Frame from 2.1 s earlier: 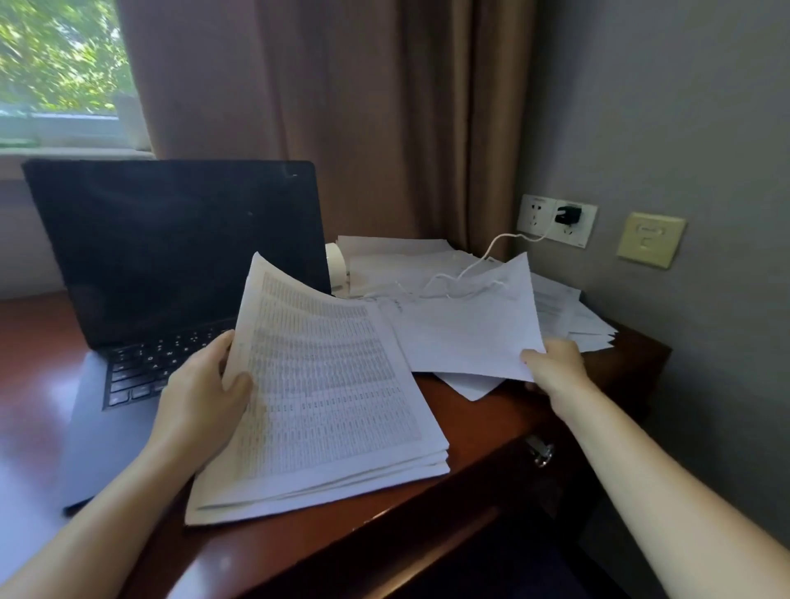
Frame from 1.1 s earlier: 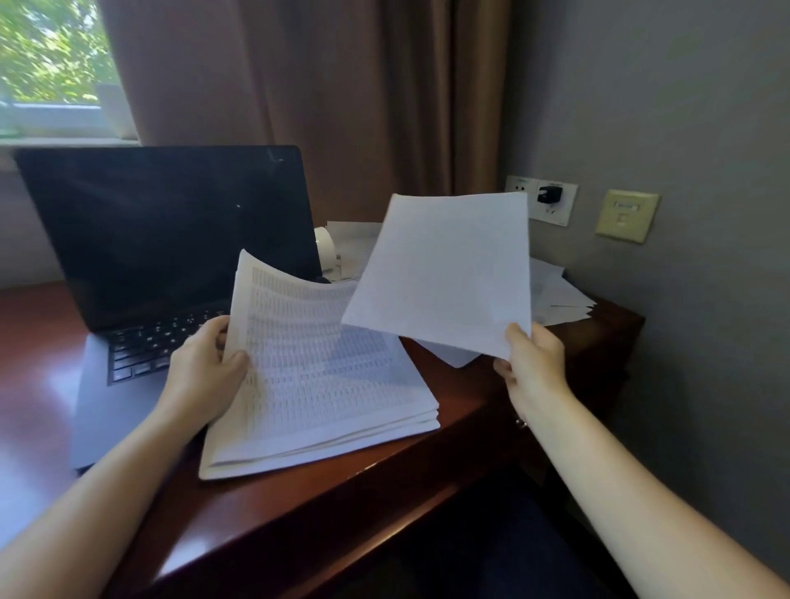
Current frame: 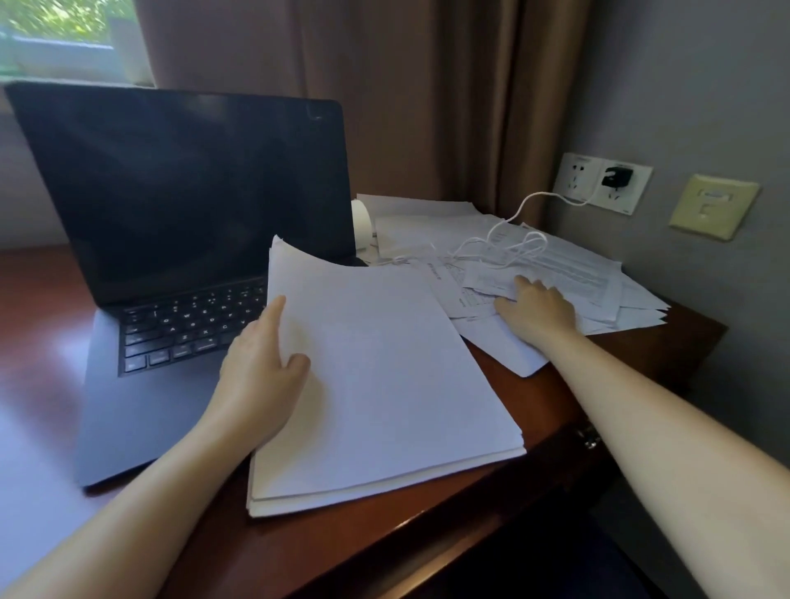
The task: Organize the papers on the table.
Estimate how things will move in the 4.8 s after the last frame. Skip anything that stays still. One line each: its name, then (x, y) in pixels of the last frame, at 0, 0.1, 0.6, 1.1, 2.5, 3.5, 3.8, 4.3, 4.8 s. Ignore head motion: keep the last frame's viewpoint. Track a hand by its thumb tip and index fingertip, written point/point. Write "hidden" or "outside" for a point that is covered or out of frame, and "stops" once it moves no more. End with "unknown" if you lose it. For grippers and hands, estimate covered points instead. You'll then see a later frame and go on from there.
stack of white papers: (377, 383) (377, 386) (375, 380) (368, 376) (361, 375) (352, 362) (359, 369) (310, 431) (306, 443)
printed text document: (549, 278) (550, 280) (559, 299) (557, 318) (537, 324) (561, 315) (541, 269) (448, 451) (454, 431)
left hand: (292, 351)/(277, 285) (292, 351)/(280, 286) (296, 352)/(287, 293) (277, 353)/(275, 294) (269, 348)/(282, 305) (259, 347)/(264, 305) (266, 352)/(263, 304) (303, 305)/(283, 312) (284, 358)/(269, 293)
right hand: (501, 298)/(518, 290) (512, 293)/(518, 291) (519, 308)/(513, 315) (505, 372)/(517, 348) (503, 308)/(487, 313) (642, 287)/(633, 301) (581, 234)/(571, 255) (330, 325)/(335, 353) (468, 349)/(485, 305)

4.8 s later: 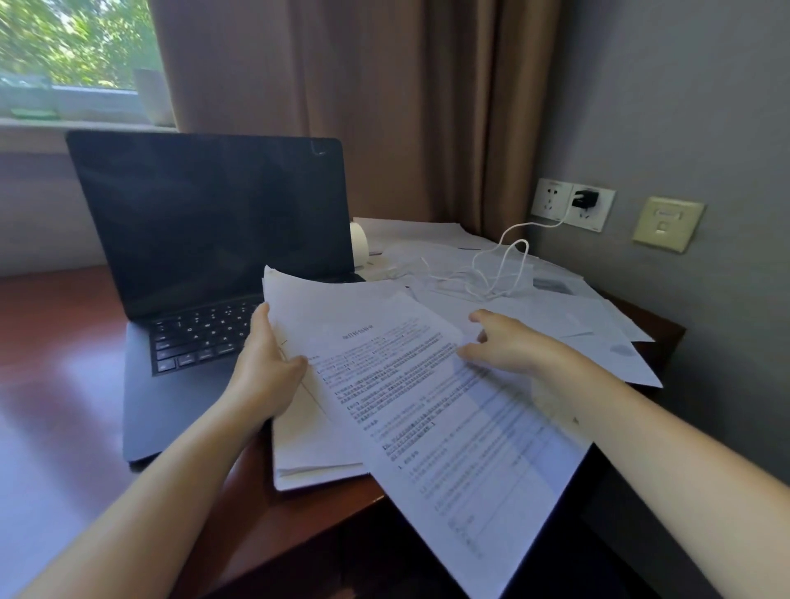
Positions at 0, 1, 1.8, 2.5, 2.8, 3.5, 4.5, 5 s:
stack of white papers: (315, 432) (292, 408) (376, 379) (351, 362) (348, 360) (351, 363) (356, 370) (320, 406)
printed text document: (444, 420) (425, 413) (376, 376) hidden hidden hidden hidden hidden
creased white sheets: (580, 336) (580, 336) (546, 330) (537, 322) (540, 322) (546, 345) (526, 229) (476, 238)
left hand: (296, 357)/(282, 302) (290, 347)/(277, 312) (308, 356)/(290, 291) (274, 346)/(261, 294) (280, 350)/(263, 301) (281, 348)/(262, 301) (273, 353)/(275, 314) (274, 315)/(293, 343)
right hand: (455, 349)/(469, 312) (461, 311)/(455, 306) (447, 330)/(451, 296) (475, 311)/(482, 323) (486, 314)/(479, 305) (490, 345)/(514, 342) (551, 132)/(569, 161) (504, 131)/(504, 145)

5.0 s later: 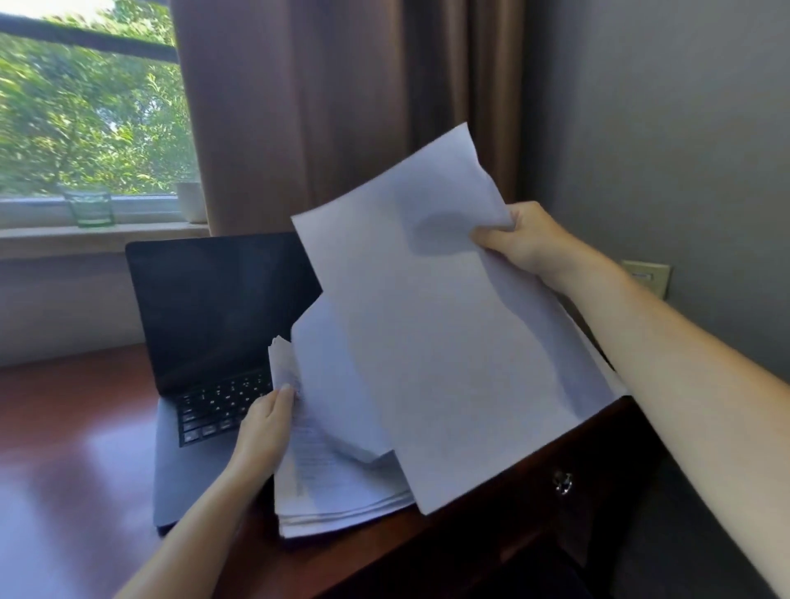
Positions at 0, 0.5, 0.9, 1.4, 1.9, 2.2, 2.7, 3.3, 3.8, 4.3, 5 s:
stack of white papers: (327, 469) (331, 508) (326, 437) (337, 541) (320, 391) (315, 386) (314, 393) (315, 403) (375, 444) (382, 435) (378, 442)
creased white sheets: (444, 321) (442, 398) (460, 411) (390, 411) (424, 379) (408, 442) (404, 440) (414, 409) hidden hidden hidden
white sheets with gray photocopy: hidden hidden hidden hidden hidden (531, 362) (531, 362) (531, 362) (531, 362) (496, 361) (476, 357)
left hand: (287, 385)/(303, 411) (299, 417)/(294, 425) (308, 399)/(319, 407) (335, 422)/(317, 390) (311, 420)/(311, 387) (321, 407)/(322, 400) (319, 427)/(313, 394) (319, 415)/(299, 377) (316, 429)/(310, 391) (322, 421)/(317, 383) (310, 425)/(308, 379)
right hand: (467, 231)/(467, 243) (477, 327)/(472, 325) (460, 335)/(455, 335) (404, 305)/(395, 312) (472, 317)/(464, 322) (480, 377)/(463, 364) (461, 382)/(462, 358) (460, 373)/(452, 378) (417, 388)/(412, 363) (460, 378)/(466, 355) (498, 364)/(485, 345)

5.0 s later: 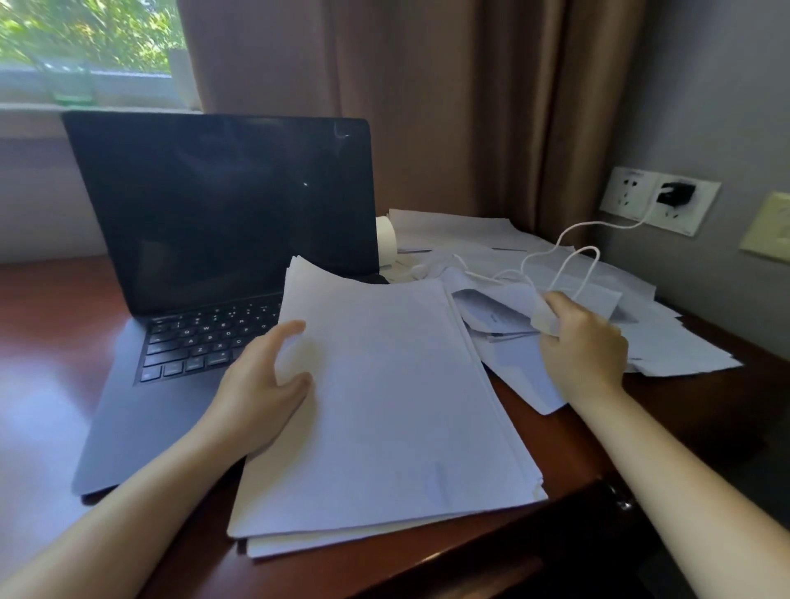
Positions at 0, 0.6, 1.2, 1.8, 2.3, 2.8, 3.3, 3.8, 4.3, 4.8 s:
stack of white papers: (383, 408) (357, 388) (368, 394) (371, 405) (334, 461) (325, 470) (340, 487) (356, 484) (332, 491) (338, 484)
white sheets with gray photocopy: (531, 315) (513, 280) (570, 346) (563, 373) (446, 403) (439, 395) (400, 446) (364, 396) (361, 427) (372, 402)
left hand: (298, 377)/(301, 319) (253, 360)/(252, 305) (270, 361)/(267, 312) (269, 363)/(271, 313) (299, 340)/(282, 369) (251, 331)/(254, 356) (264, 356)/(268, 360) (226, 336)/(239, 344) (253, 352)/(253, 358) (247, 329)/(251, 340)
right hand: (560, 326)/(545, 298) (576, 294)/(573, 282) (532, 343)/(514, 329) (516, 330)/(494, 331) (344, 323)/(364, 342) (476, 384)/(467, 387) (445, 316)/(465, 360) (436, 277)/(411, 282) (414, 361)/(402, 416) (461, 346)/(461, 331)

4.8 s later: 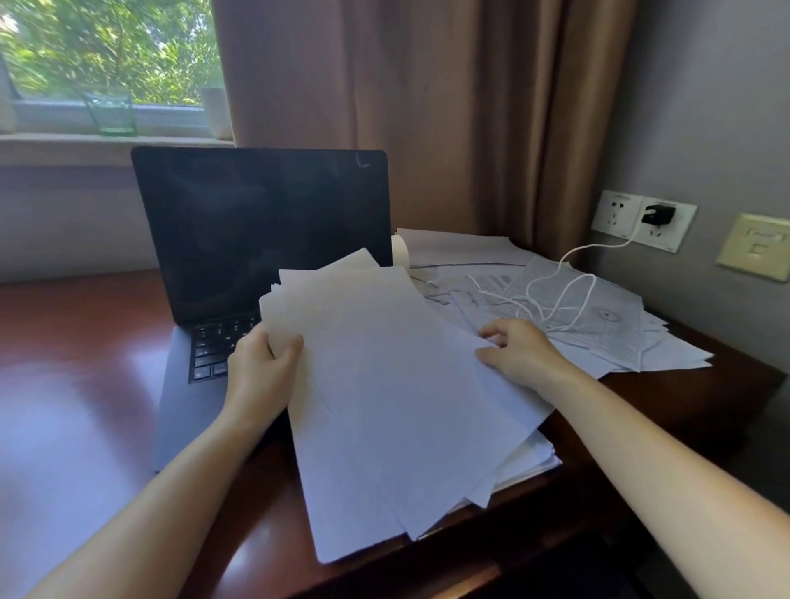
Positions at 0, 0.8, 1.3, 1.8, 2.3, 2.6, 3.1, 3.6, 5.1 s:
stack of white papers: (370, 469) (360, 478) (407, 418) (397, 411) (458, 276) (474, 278) (463, 274) (447, 326) (410, 404)
left hand: (289, 333)/(293, 342) (304, 331)/(285, 321) (322, 344)/(313, 322) (320, 345)/(332, 312) (376, 248)/(350, 195) (382, 129)/(351, 103) (348, 56)/(367, 106) (368, 246)/(366, 240) (340, 358)/(333, 327)
right hand: (473, 349)/(473, 336) (468, 332)/(470, 338) (468, 377)/(470, 356) (481, 380)/(462, 347) (540, 231)/(559, 178) (581, 146)/(590, 107) (600, 62)/(590, 56) (529, 224)/(566, 183) (453, 359)/(449, 336)

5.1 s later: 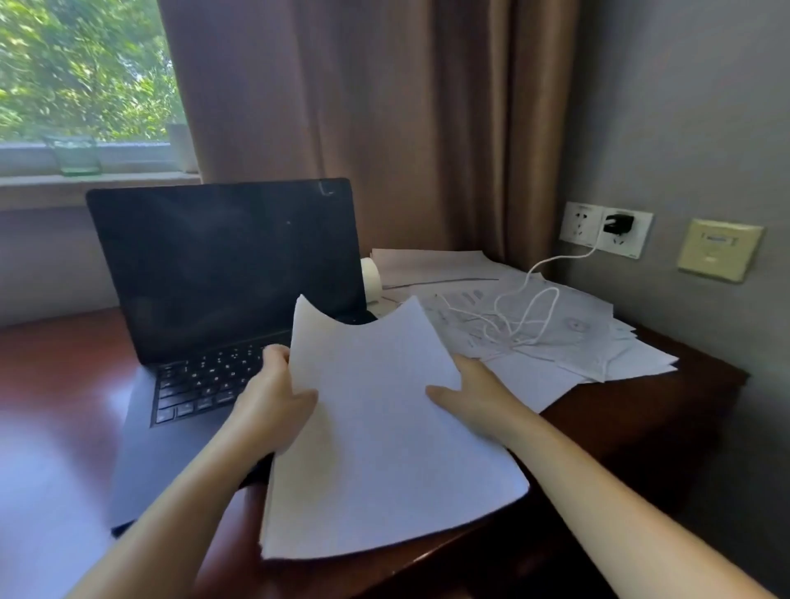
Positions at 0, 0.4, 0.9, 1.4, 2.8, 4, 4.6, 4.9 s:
stack of white papers: (380, 432) (366, 437) (364, 428) (371, 423) (380, 464) stops
printed forms with red stamp: (481, 321) (481, 321) (471, 323) (481, 323) (552, 427) (573, 425) (572, 475) (553, 464)
left hand: (307, 389)/(300, 358) (310, 400)/(291, 386) (314, 393)/(293, 351) (316, 392)/(295, 351) (396, 403)/(378, 417) (423, 349)/(431, 353) (449, 325)/(453, 329) (429, 297)/(438, 324)
right hand: (422, 382)/(418, 359) (455, 352)/(455, 349) (458, 355)/(472, 327) (499, 328)/(489, 323) (514, 417)/(512, 381) (677, 443)/(664, 432) (643, 371)/(620, 367) (623, 372)/(614, 364)

